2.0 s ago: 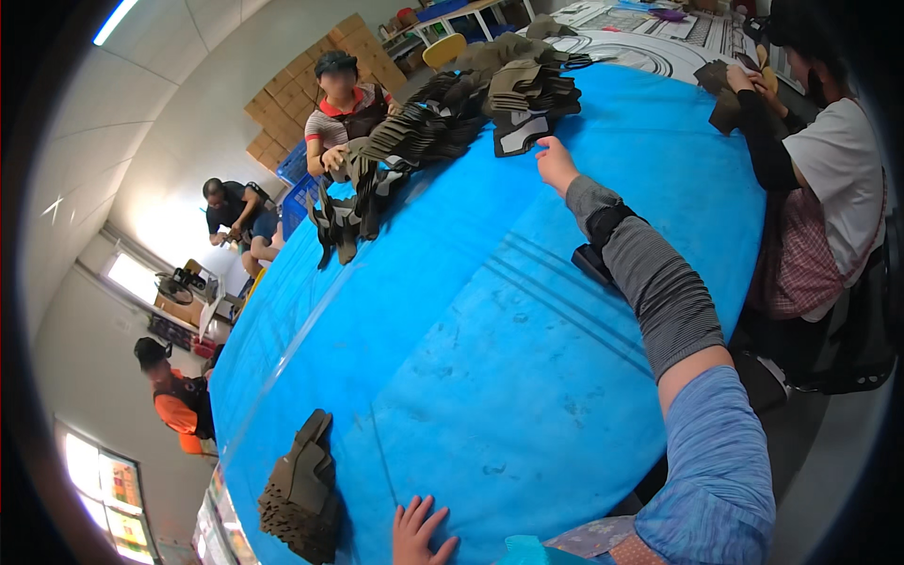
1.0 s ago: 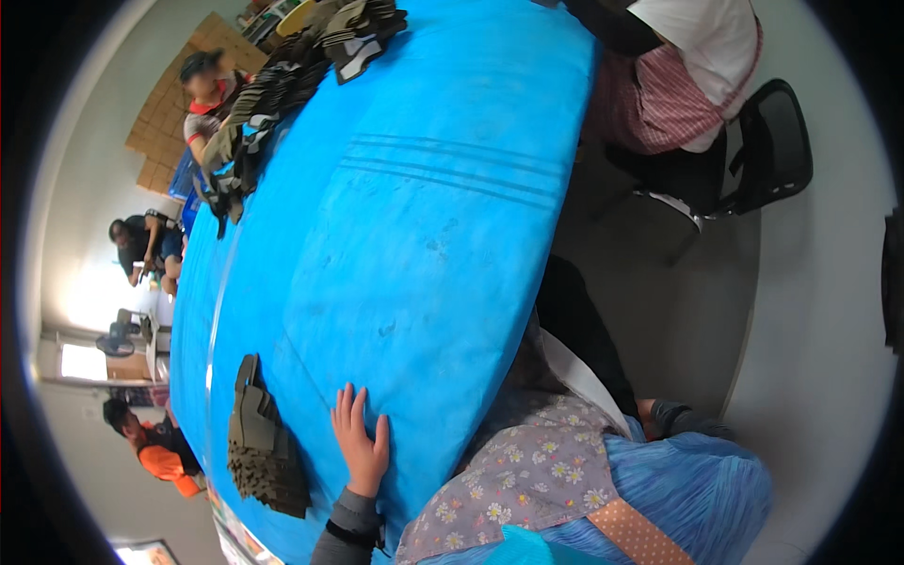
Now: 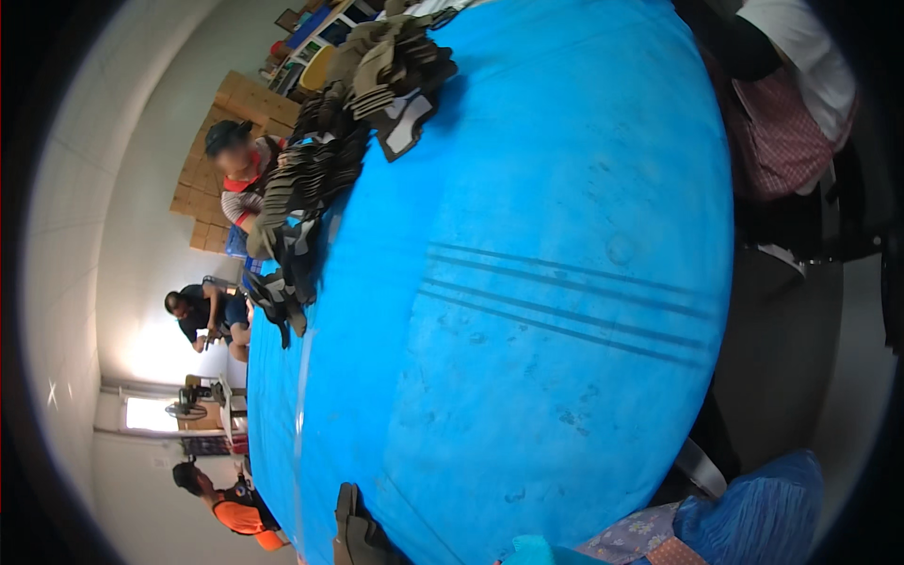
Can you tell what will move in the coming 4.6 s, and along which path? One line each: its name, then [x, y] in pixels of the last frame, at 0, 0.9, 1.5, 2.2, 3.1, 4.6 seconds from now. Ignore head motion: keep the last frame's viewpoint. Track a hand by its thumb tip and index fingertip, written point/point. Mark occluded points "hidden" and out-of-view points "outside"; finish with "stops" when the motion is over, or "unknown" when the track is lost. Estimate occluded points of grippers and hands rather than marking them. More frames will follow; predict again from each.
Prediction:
stack of olive shoe uppers: [403, 124] [403, 124] [403, 124] [403, 124] [471, 226] [519, 519]
left hand: outside/[518, 563] outside/[541, 559] [535, 561]/[522, 541] [532, 556]/[514, 538] outside/[549, 539] outside
right hand: [635, 421]/[636, 416] [672, 411]/[673, 410] [738, 345]/[739, 345] [493, 206]/[478, 165] [488, 184]/[490, 191] [566, 387]/[559, 373]

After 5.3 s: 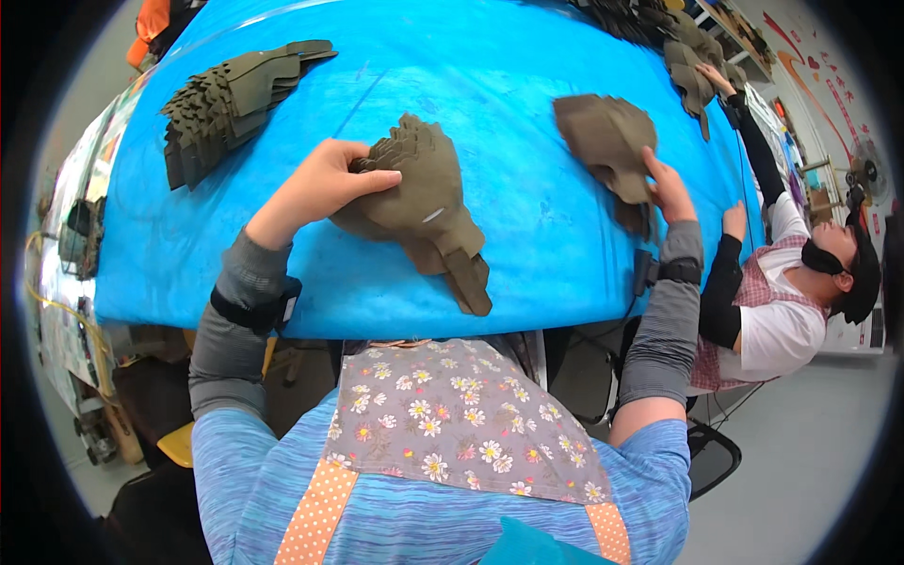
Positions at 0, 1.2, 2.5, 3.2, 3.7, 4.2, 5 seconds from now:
stack of olive shoe uppers: [412, 205] [436, 206] [437, 221] [435, 208] [439, 212] [421, 207] [464, 193]
stack of olive shoe uppers: [610, 148] [563, 170] stops
olive leather shoe upper: [424, 198] [440, 212] [434, 223] [434, 215] [437, 220] [428, 220] [479, 200]
small yellow rubber eraser: hidden [473, 236] [445, 157] hidden hidden hidden [432, 242]
left hand: [391, 178]/[388, 181] [433, 199]/[411, 157] [415, 161]/[427, 140] [417, 160]/[427, 153] [418, 163]/[428, 148] [400, 174]/[395, 125] [457, 201]/[454, 194]
right hand: [645, 147]/[634, 157] [473, 240]/[481, 232] [451, 159]/[451, 155] [480, 268]/[472, 267] [474, 253]/[468, 248] [479, 251]/[478, 244] [447, 265]/[439, 247]

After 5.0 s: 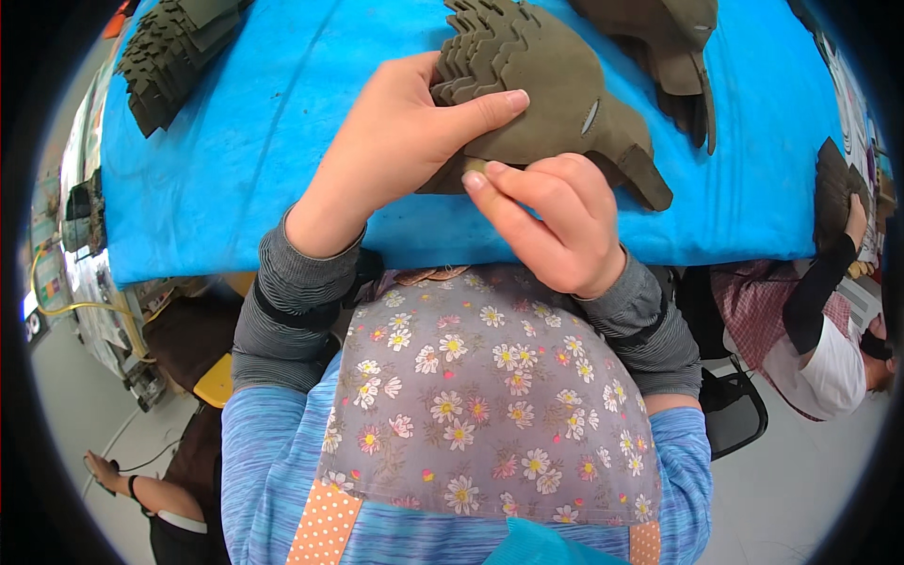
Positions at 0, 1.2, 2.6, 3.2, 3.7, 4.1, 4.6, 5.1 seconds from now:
stack of olive shoe uppers: [530, 92] [562, 106] [667, 123] stops
olive leather shoe upper: [554, 102] [562, 109] [577, 130] [584, 157] [540, 119] [537, 137] [561, 168] [557, 150]
small yellow rubber eraser: [475, 167] hidden [666, 165] [705, 203] [650, 268] [706, 302] [603, 276] [612, 253]
left hand: [516, 103]/[511, 87] [531, 96]/[516, 78] [525, 170]/[511, 128] [507, 108]/[552, 97] [505, 241]/[534, 183] [502, 262]/[530, 213] [536, 262]/[550, 242] [545, 245]/[552, 209]
right hand: [497, 200]/[485, 179] [596, 168]/[597, 151] [654, 174]/[664, 155] [679, 216]/[705, 190] [627, 262]/[656, 252] [671, 285]/[722, 291] [602, 276]/[638, 285] [613, 261]/[644, 260]

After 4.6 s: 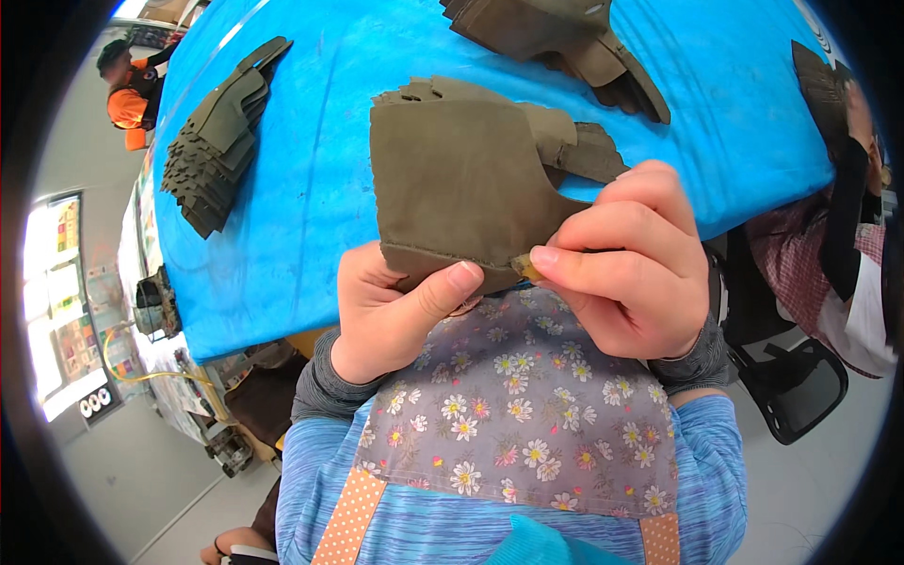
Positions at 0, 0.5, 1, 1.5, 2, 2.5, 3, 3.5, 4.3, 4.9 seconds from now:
olive leather shoe upper: [466, 198] [461, 186] [476, 186] [478, 187] [475, 187] [471, 179] [461, 180] [487, 192] [358, 181] [251, 97]
small yellow rubber eraser: [527, 266] [543, 246] [511, 254] [510, 258] [502, 255] [504, 245] [523, 245] [504, 256] [584, 217] [626, 197]
left hand: [465, 269]/[476, 252] [469, 255]/[475, 228] [477, 264]/[488, 240] [478, 257]/[488, 234] [468, 259]/[483, 237] [469, 253]/[481, 226] [466, 256]/[478, 227] [500, 270]/[509, 243] [280, 208]/[287, 176] [244, 101]/[223, 81]
right hand: [542, 268]/[543, 262] [557, 254]/[562, 242] [530, 259]/[534, 247] [526, 269]/[531, 251] [524, 258]/[529, 248] [523, 265]/[528, 245] [542, 242]/[533, 224] [544, 258]/[525, 238] [611, 262]/[598, 256] [640, 213]/[636, 198]

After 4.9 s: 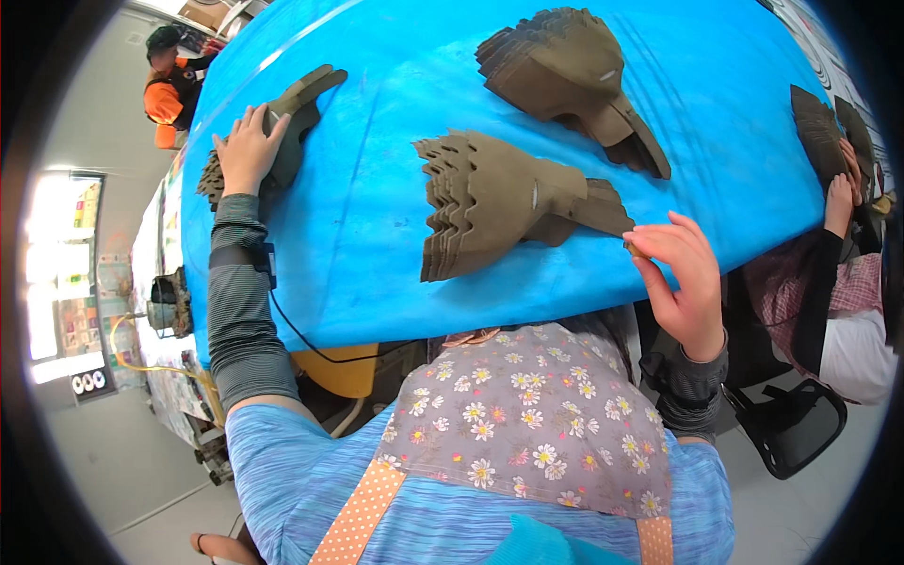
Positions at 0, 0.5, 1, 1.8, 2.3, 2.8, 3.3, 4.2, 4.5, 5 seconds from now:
olive leather shoe upper: [290, 124] [272, 130] stops
olive leather shoe upper: [516, 198] [516, 198] [518, 202] [503, 229] [520, 239] [533, 255] [513, 242] [487, 243] stops
small yellow rubber eraser: [627, 243] [596, 238] [590, 245] [574, 259] [526, 266] [536, 255] [511, 235] [522, 247] [498, 234] [497, 239]
left hand: [283, 127]/[263, 104] [398, 176]/[403, 140] [508, 261]/[488, 150] [477, 272]/[492, 247] [471, 262]/[501, 244] [494, 247]/[515, 231] [504, 246]/[522, 232] [497, 250]/[511, 241] [503, 251]/[516, 248] [503, 257]/[520, 246]
right hand: [639, 257]/[636, 244] [603, 245]/[605, 231] [558, 243]/[557, 235] [570, 273]/[575, 256] [546, 277]/[549, 267] [547, 268]/[547, 255] [527, 250]/[522, 233] [537, 254]/[524, 238] [515, 242]/[499, 227] [514, 246]/[498, 229]

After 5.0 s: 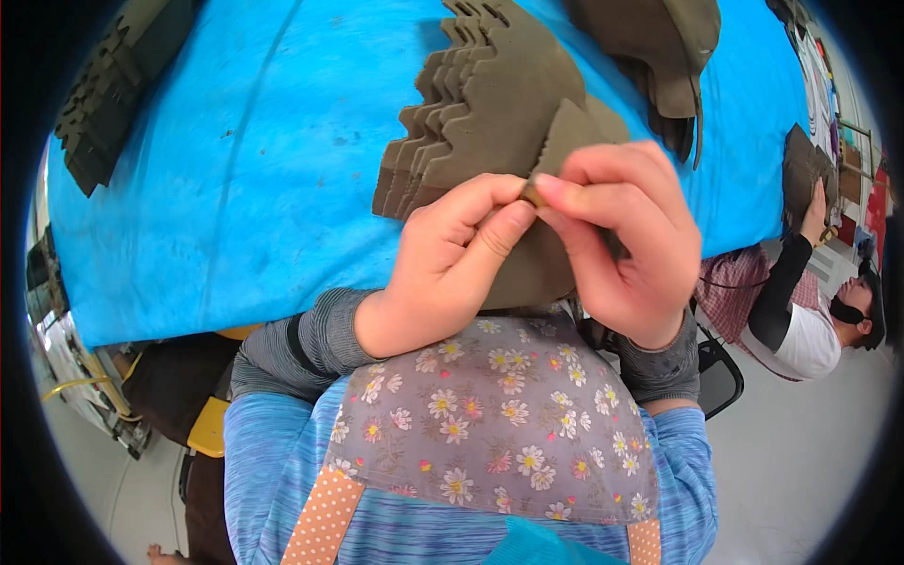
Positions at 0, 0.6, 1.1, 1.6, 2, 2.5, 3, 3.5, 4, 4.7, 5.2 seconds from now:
olive leather shoe upper: [551, 219] [546, 216] [544, 218] [542, 217] [540, 218] [537, 222] [534, 222] [534, 214] [525, 216] [527, 138] [561, 126]
small yellow rubber eraser: [535, 195] [533, 196] [552, 207] [562, 218] [551, 210] [552, 219] [543, 211] [588, 259] [608, 229] [634, 186] [668, 181]
left hand: [519, 213]/[540, 199] [509, 212]/[531, 196] [513, 208]/[529, 196] [509, 211]/[527, 198] [506, 212]/[529, 200] [509, 217]/[529, 203] [508, 214]/[531, 200] [471, 191]/[498, 180] [452, 183]/[477, 168] [375, 142]/[481, 118] [451, 87]/[555, 78]
right hand: [551, 208]/[555, 187] [555, 217]/[561, 193] [570, 214]/[572, 196] [574, 221]/[579, 206] [561, 218]/[566, 203] [566, 226]/[569, 211] [558, 218]/[565, 208] [602, 264]/[610, 258] [616, 289]/[629, 289] [643, 193]/[642, 182] [661, 183]/[707, 186]

